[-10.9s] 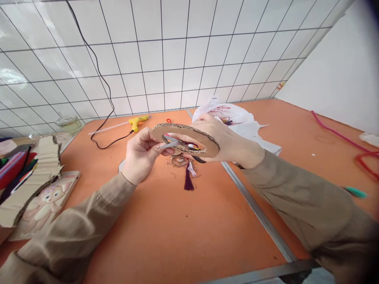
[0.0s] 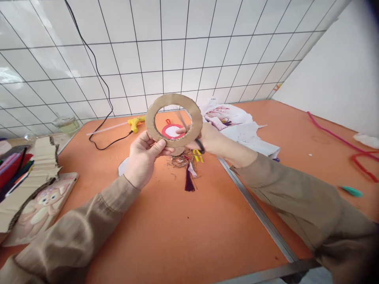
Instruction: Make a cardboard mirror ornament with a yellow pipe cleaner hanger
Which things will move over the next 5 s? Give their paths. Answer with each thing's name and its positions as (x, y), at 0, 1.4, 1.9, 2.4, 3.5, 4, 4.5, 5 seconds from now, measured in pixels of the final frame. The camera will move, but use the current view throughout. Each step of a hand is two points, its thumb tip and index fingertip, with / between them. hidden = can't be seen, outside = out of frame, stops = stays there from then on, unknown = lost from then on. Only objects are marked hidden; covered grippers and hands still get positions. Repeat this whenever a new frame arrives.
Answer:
brown cardboard ring: (174, 120) (176, 138) (176, 144) (171, 136) (175, 123) (171, 128) (172, 124) (171, 125)
black-handled scissors: (191, 134) (203, 111) (198, 115) (200, 115) (206, 114) stops
left hand: (172, 140)/(164, 137) (178, 164)/(176, 162) (177, 165)/(176, 165) (178, 149)/(181, 155) (167, 137)/(162, 138) (158, 132)/(156, 136) (156, 125)/(153, 133) (167, 140)/(165, 145)
right hand: (180, 142)/(188, 138) (185, 130)/(190, 127) (183, 136)/(193, 135) (185, 131)/(192, 129) (189, 129)/(189, 124) (190, 129)/(191, 125) unknown

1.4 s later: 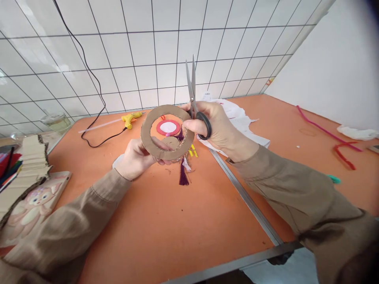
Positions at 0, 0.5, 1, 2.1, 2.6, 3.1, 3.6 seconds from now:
brown cardboard ring: (168, 133) (168, 139) (164, 131) (167, 117) (163, 123) (163, 119) (163, 120)
left hand: (170, 159)/(169, 157) (169, 160)/(169, 159) (171, 144)/(174, 150) (159, 132)/(154, 134) (150, 128)/(149, 132) (147, 120)/(145, 129) (160, 135)/(158, 141)
right hand: (177, 124)/(181, 121) (175, 130)/(185, 129) (177, 126)/(184, 123) (181, 123)/(181, 119) (182, 124)/(183, 120) unknown

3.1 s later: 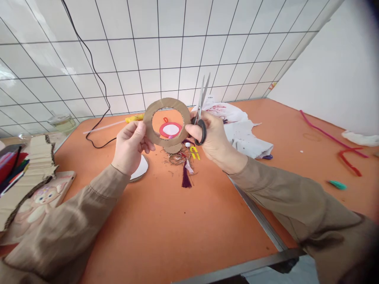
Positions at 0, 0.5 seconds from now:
left hand: (152, 123)/(150, 131) (164, 138)/(162, 143)

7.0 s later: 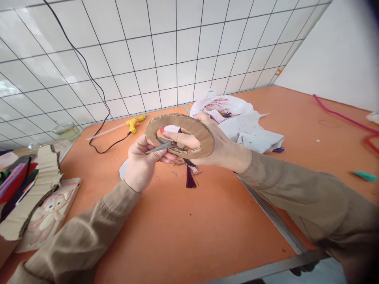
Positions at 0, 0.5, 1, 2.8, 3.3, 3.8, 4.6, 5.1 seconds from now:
brown cardboard ring: (180, 136) (182, 133) (174, 121) (183, 133) (183, 125) (164, 120) (164, 121) (164, 124)
black-handled scissors: (174, 145) (185, 129) (199, 107) hidden hidden (179, 130) (194, 111) (198, 113)
left hand: (171, 145)/(160, 148) (174, 147)/(164, 147) (165, 139)/(153, 143) (168, 143)/(156, 146) (170, 144)/(158, 145) (149, 133)/(141, 136) (144, 126)/(139, 135) (161, 136)/(159, 140)

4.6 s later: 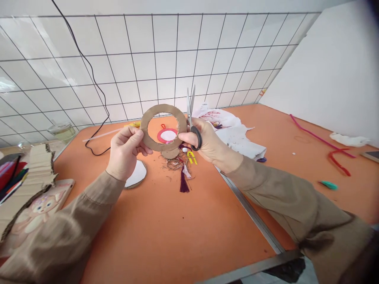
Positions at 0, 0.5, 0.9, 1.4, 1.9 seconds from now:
black-handled scissors: (191, 121) (194, 123) (194, 123) (191, 128) (197, 128)
left hand: (146, 131)/(140, 138) (160, 140)/(158, 145) (169, 147)/(163, 148) (171, 148)/(166, 149) (170, 145)/(167, 148)

